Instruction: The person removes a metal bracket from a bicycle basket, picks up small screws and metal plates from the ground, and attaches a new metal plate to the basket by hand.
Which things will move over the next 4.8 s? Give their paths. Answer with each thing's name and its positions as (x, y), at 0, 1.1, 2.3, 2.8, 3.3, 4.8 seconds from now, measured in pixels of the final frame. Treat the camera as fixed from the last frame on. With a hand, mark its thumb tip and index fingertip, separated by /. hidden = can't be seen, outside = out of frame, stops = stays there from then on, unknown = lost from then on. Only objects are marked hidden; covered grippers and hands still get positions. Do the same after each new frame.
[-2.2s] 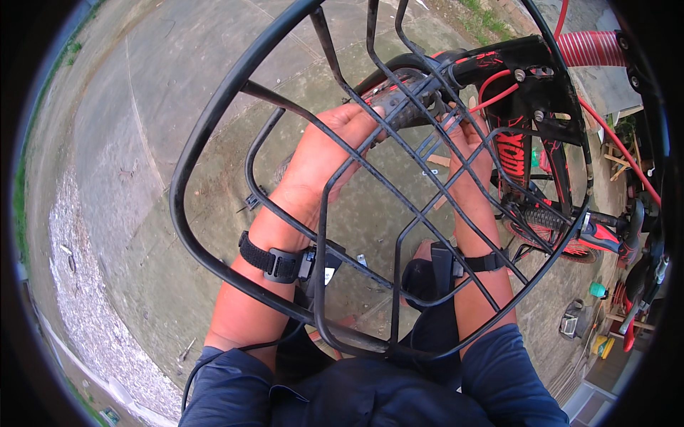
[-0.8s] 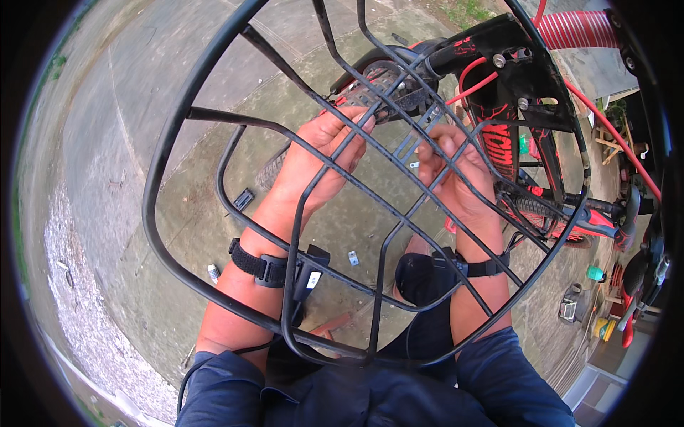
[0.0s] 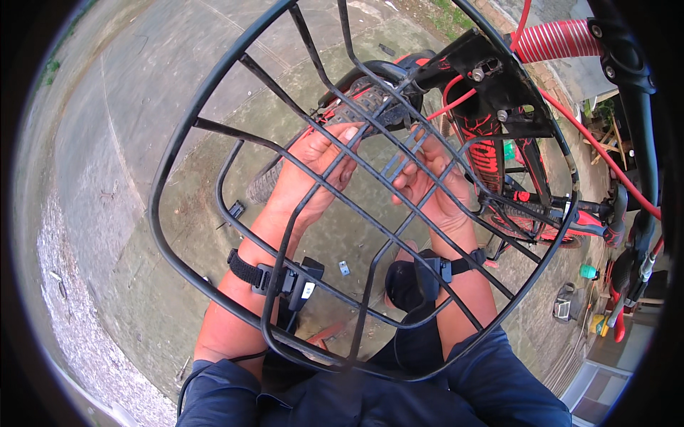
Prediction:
black wire bicycle basket: (363, 184) (363, 184) (363, 184) (363, 184) (366, 185) (347, 180)
dark slotted metal bracket: (381, 117) (386, 123) (385, 125) (389, 127) (390, 132) (375, 131)
left hand: (357, 128)/(361, 146) (366, 146)/(375, 132) (347, 141)/(371, 137) (349, 145)/(372, 142) (353, 149)/(371, 152) (344, 145)/(361, 143)
right hand: (447, 161)/(411, 127) (421, 128)/(386, 114) (430, 132)/(410, 126) (595, 188)/(566, 133) (564, 160)/(545, 140) (460, 138)/(440, 141)

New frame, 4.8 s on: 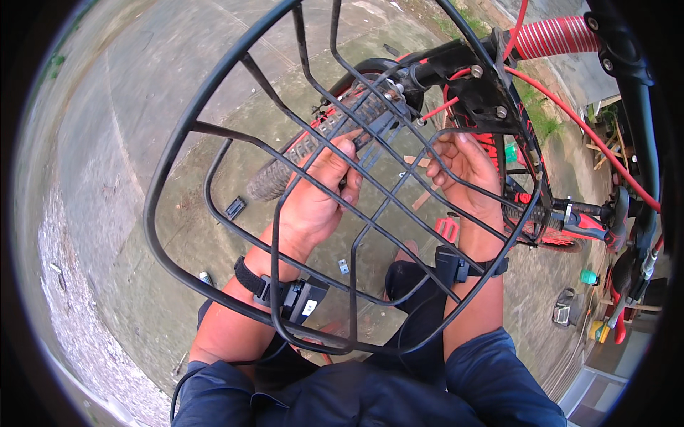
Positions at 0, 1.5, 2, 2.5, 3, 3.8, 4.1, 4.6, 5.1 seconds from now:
black wire bicycle basket: (347, 176) (359, 178) (365, 180) (345, 174) (337, 175) (347, 172) stops
dark slotted metal bracket: (376, 127) (391, 133) (394, 131) (377, 131) stops
left hand: (344, 140)/(362, 139) (376, 136)/(398, 160) (373, 126)/(378, 157) (369, 128)/(378, 157) (362, 123)/(382, 156) (357, 122)/(386, 132) (354, 118)/(389, 134) stops
right hand: (462, 136)/(442, 139) (452, 126)/(430, 128) (452, 126)/(435, 125) (434, 124)/(420, 127) (430, 123)/(415, 127) (437, 125)/(422, 129) stops

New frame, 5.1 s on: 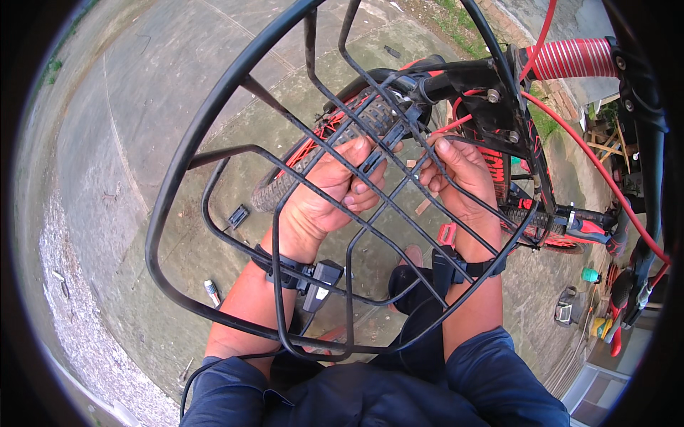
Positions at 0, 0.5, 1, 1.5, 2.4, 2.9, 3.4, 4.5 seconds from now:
left hand: (359, 138)/(395, 148) (354, 135)/(393, 151) (346, 128)/(384, 152) (348, 131)/(381, 155) (350, 132)/(384, 143) (353, 133)/(387, 145) (351, 131)/(390, 147) (353, 136)/(385, 153)

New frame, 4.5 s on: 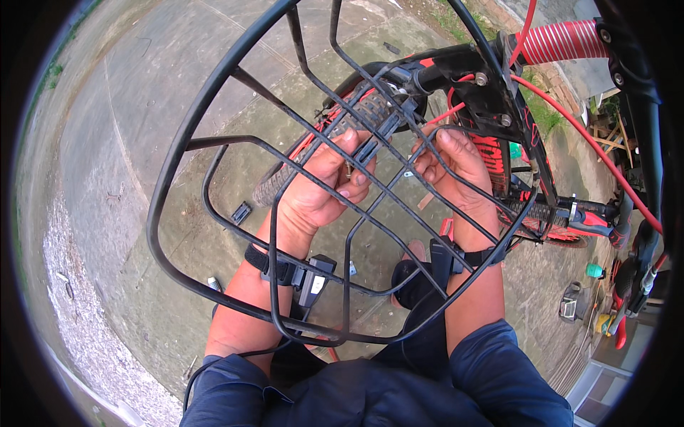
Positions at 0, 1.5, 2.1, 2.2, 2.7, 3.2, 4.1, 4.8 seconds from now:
black wire bicycle basket: (346, 171) (354, 180) (378, 207) stops
dark slotted metal bracket: (379, 135) (379, 132) (369, 144) stops
short rectangular metal plate: (353, 268) (353, 268) (353, 268) (353, 268) (353, 268) (353, 268) (355, 248) (364, 332)
small silver bolt: (348, 171) (339, 170) (253, 188) (240, 191) (188, 204) hidden hidden hidden
left hand: (347, 127)/(380, 144) (325, 126)/(361, 145) (209, 165)/(220, 161) (198, 192)/(204, 178) (179, 208)/(187, 199) (166, 225)/(173, 214) (167, 220)/(174, 209) (178, 277)/(183, 269)
right hand: (446, 131)/(424, 132) (463, 138)/(432, 138) (450, 173)/(443, 174) (448, 181)/(442, 184) (400, 237)/(401, 234) (361, 279)/(358, 272) (363, 241)/(364, 241) (368, 301)/(362, 295)

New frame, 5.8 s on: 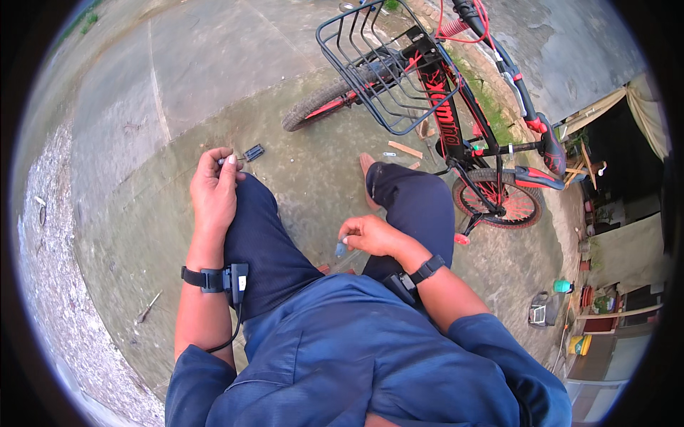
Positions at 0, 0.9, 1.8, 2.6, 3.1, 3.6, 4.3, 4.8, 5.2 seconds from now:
short rectangular metal plate: (341, 249) (328, 241) (329, 238) (314, 224) (305, 204) stops
long rounded metal plate: (389, 154) (389, 154) (389, 154) (389, 154) (318, 208) (323, 207) (316, 203) (287, 208) (347, 236)
small silver bolt: (229, 161) (215, 167) (220, 159) (182, 184) (177, 203) (175, 207) (177, 203) (222, 183) (287, 202)
small silver nut: hidden hidden hidden (190, 183) (182, 203) (179, 208) (182, 204) (227, 182) (295, 200)
left hand: (231, 157)/(231, 153) (221, 163)/(221, 156) (228, 156)/(228, 148) (186, 182)/(187, 183) (182, 201)/(180, 204) (179, 206)/(177, 210) (182, 202)/(181, 204) (226, 189)/(223, 179) (292, 211)/(285, 198)
right hand: (345, 240)/(342, 239) (335, 235)/(331, 235) (337, 231)/(331, 231) (316, 221)/(315, 221) (311, 208)/(315, 195) (316, 200)/(324, 189) (308, 197)/(314, 192) (275, 167)/(270, 175) (305, 190)/(294, 210)

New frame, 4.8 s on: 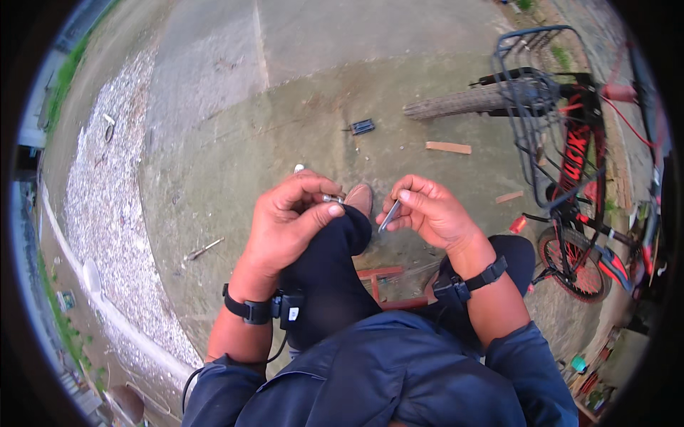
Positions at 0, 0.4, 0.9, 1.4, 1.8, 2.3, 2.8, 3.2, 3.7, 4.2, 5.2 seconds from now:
long rounded metal plate: (389, 216) (478, 381) (560, 342) (562, 346) (561, 344) (554, 327) (530, 294) (531, 303) (524, 294) (520, 280) (547, 284)
small silver bolt: (333, 199) (417, 283) (505, 290) (501, 291) (497, 285) (475, 285) (479, 284) (474, 270) (472, 265) (466, 258) (488, 260)
small silver nut: (341, 200) (428, 284) (510, 291) (508, 291) (503, 287) (533, 250) (520, 235) (518, 239) (510, 243) (512, 241) hidden
left hand: (337, 209)/(336, 194) (418, 291)/(420, 284) (494, 299)/(507, 292) (497, 301)/(498, 289) (494, 289)/(486, 284) (479, 276)/(475, 272) (479, 279)/(476, 276) (473, 267)/(472, 262) (471, 261)/(468, 263) (463, 258)/(461, 257) (487, 260)/(483, 255)
right hand: (400, 190)/(392, 196) (444, 278)/(420, 288) (508, 295)/(501, 284) (505, 300)/(511, 284) (502, 298)/(508, 282) (536, 256)/(530, 253) (524, 241)/(519, 237) (522, 247)/(517, 238) (514, 250)/(509, 240) (514, 247)/(510, 239) (527, 255)/(518, 253)

